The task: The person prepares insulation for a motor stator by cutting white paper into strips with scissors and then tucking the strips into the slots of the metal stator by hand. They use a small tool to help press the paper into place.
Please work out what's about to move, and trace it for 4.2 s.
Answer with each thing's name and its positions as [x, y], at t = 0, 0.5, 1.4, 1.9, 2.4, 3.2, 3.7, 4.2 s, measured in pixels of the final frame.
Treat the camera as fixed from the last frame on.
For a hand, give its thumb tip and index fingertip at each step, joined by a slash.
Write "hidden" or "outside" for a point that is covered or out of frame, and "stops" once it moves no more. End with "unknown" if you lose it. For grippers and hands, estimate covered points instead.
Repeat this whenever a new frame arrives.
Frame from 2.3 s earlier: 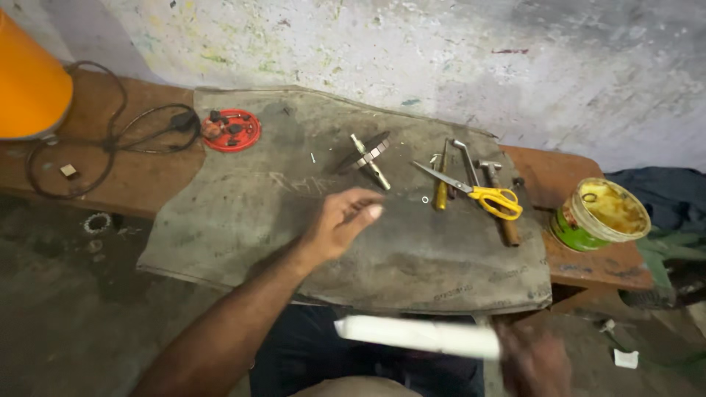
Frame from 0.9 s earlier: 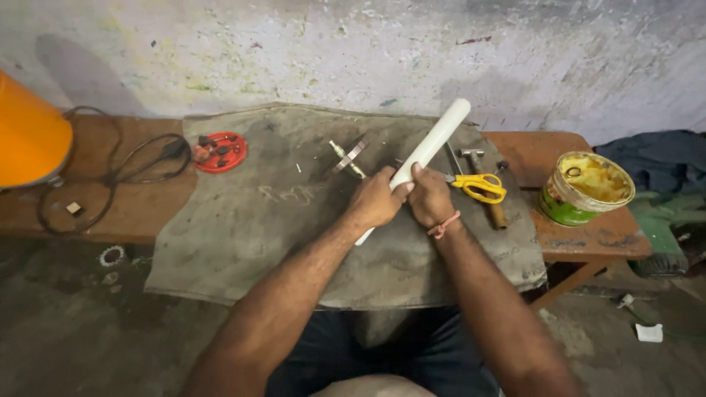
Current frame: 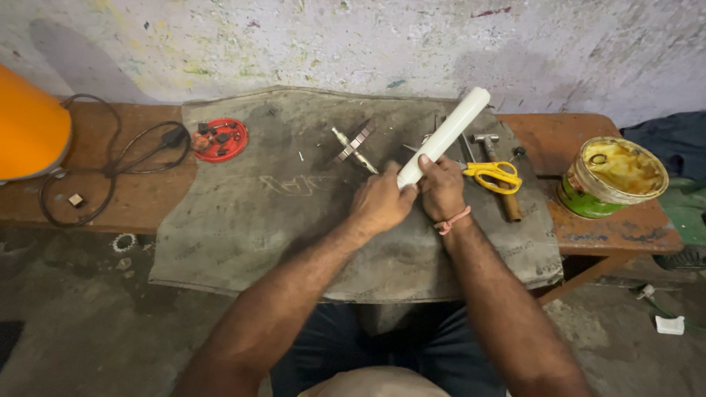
large roll of white insulation paper: [428, 154] [420, 166] [410, 124] [452, 117] [426, 126] [413, 119] [417, 127] [403, 115]
left hand: [417, 185]/[397, 177] [421, 184]/[405, 189] [403, 164]/[403, 160] [421, 174]/[408, 144] [417, 175]/[406, 144] [414, 151]/[403, 138] [420, 147]/[408, 150] [410, 131]/[397, 134]
right hand: [425, 159]/[416, 158] [426, 159]/[416, 160] [428, 159]/[421, 148] [436, 161]/[425, 152] [424, 163]/[432, 137] [423, 157]/[419, 138] [427, 157]/[424, 145] [411, 161]/[417, 137]

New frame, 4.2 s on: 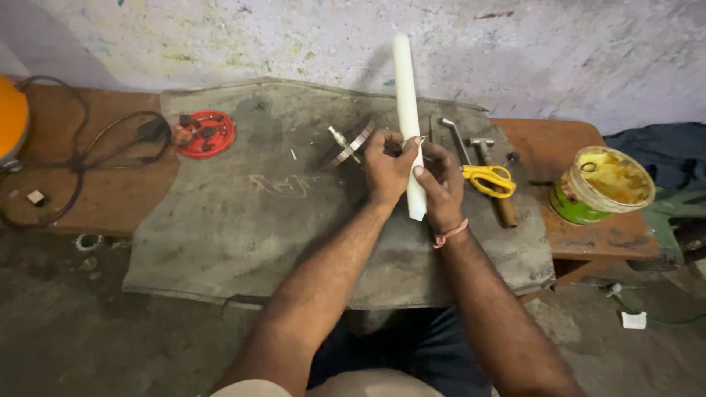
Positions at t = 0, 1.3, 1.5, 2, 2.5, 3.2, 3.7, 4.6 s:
large roll of white insulation paper: [409, 124] [425, 76] [438, 74] [456, 66] [401, 79] [417, 90] [426, 86] [331, 34]
left hand: [415, 140]/[401, 142] [454, 134]/[450, 137] [464, 137]/[460, 140] [468, 139]/[452, 143] [435, 64]/[423, 72] [448, 96]/[440, 95] [462, 92]/[450, 109] outside/[370, 21]
right hand: [418, 172]/[424, 147] [414, 177]/[418, 170] [416, 176]/[419, 169] [421, 171]/[435, 162] [417, 168]/[445, 172] [404, 177]/[404, 160] [411, 149]/[409, 146] [461, 129]/[483, 129]

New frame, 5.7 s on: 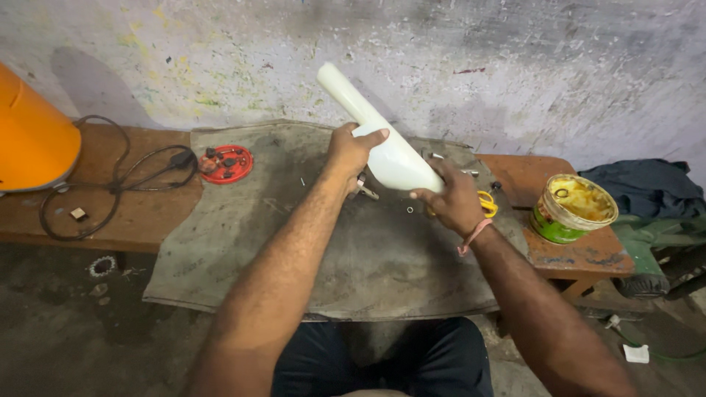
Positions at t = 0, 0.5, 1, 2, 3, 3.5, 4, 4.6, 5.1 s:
large roll of white insulation paper: [381, 135] [379, 136] [363, 133] [413, 161] [453, 163] [450, 164] [458, 148] [475, 137] [487, 157]
left hand: [385, 127]/[381, 128] [382, 125]/[385, 132] [384, 104]/[390, 107] [398, 157]/[395, 150] [416, 212]/[437, 148] [418, 180]/[429, 152] [441, 160]/[450, 132] [461, 168]/[467, 145] [459, 182]/[466, 169]
right hand: [414, 194]/[426, 164] [433, 176]/[441, 141] [439, 178]/[457, 149] [484, 112]/[483, 107] [525, 35]/[514, 15] [550, 26]/[537, 11] unknown

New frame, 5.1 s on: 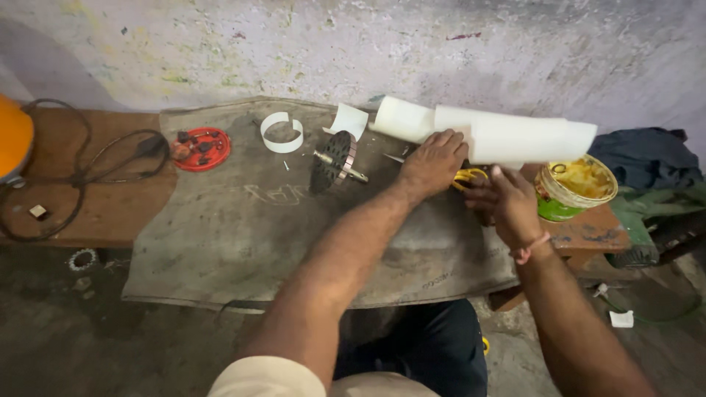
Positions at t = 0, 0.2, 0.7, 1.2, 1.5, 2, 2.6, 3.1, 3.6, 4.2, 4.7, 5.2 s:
large roll of white insulation paper: [483, 132] [481, 122] [477, 131] [478, 122] [465, 127] stops
small white paper piece: [349, 121] [349, 121] [349, 121] [354, 119] [334, 102] [332, 102] [325, 88] [316, 85] [295, 84] [283, 105] [293, 105] [293, 100]
yellow-handled scissors: hidden hidden hidden hidden hidden hidden hidden hidden [533, 307] [417, 233] [402, 204] [402, 200]
left hand: [455, 160]/[462, 147] [443, 154]/[448, 149] [322, 120]/[334, 106] [329, 142]/[331, 130] [322, 130]/[319, 123] [319, 131]/[315, 124] [315, 122]/[312, 115] [310, 122]/[306, 115] [309, 118]/[302, 116] [303, 122]/[299, 114] [293, 114]/[287, 103] [283, 109]/[277, 94]
right hand: [494, 171]/[486, 162] [493, 156]/[490, 146] [486, 171]/[487, 161] [499, 134]/[523, 133] [481, 134]/[499, 132] [495, 230]/[494, 227] [545, 299]/[539, 311] unknown

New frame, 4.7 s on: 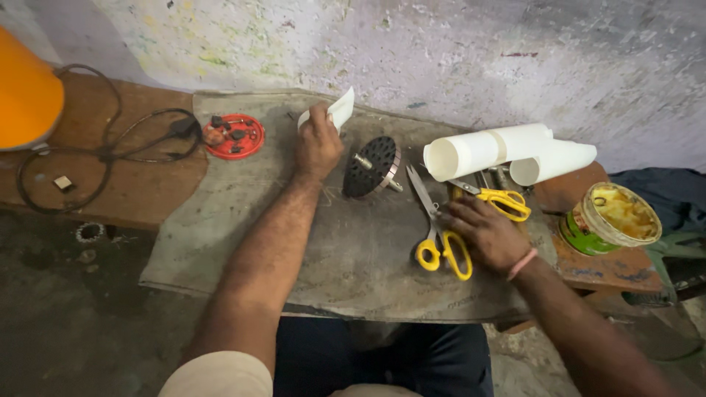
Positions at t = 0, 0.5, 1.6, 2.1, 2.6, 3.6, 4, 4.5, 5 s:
small white paper piece: [338, 109] [338, 105] [406, 138] [436, 155] [378, 63] [435, 71] [429, 73] [429, 74] [435, 75]
yellow-handled scissors: [435, 226] [434, 221] [472, 170] [489, 135] [443, 168] [429, 156] stops
left hand: [331, 116]/[327, 104] [321, 110]/[318, 93] [384, 120]/[380, 113] [421, 141]/[422, 132] [378, 77]/[372, 61] [418, 96]/[419, 49] [415, 98]/[416, 51] [416, 98]/[416, 52] [422, 98]/[425, 52]
right hand: [459, 237]/[442, 215] [426, 246]/[434, 225] [450, 222]/[462, 169] [449, 172]/[479, 139] [434, 202]/[438, 171] [417, 195]/[424, 160] stops

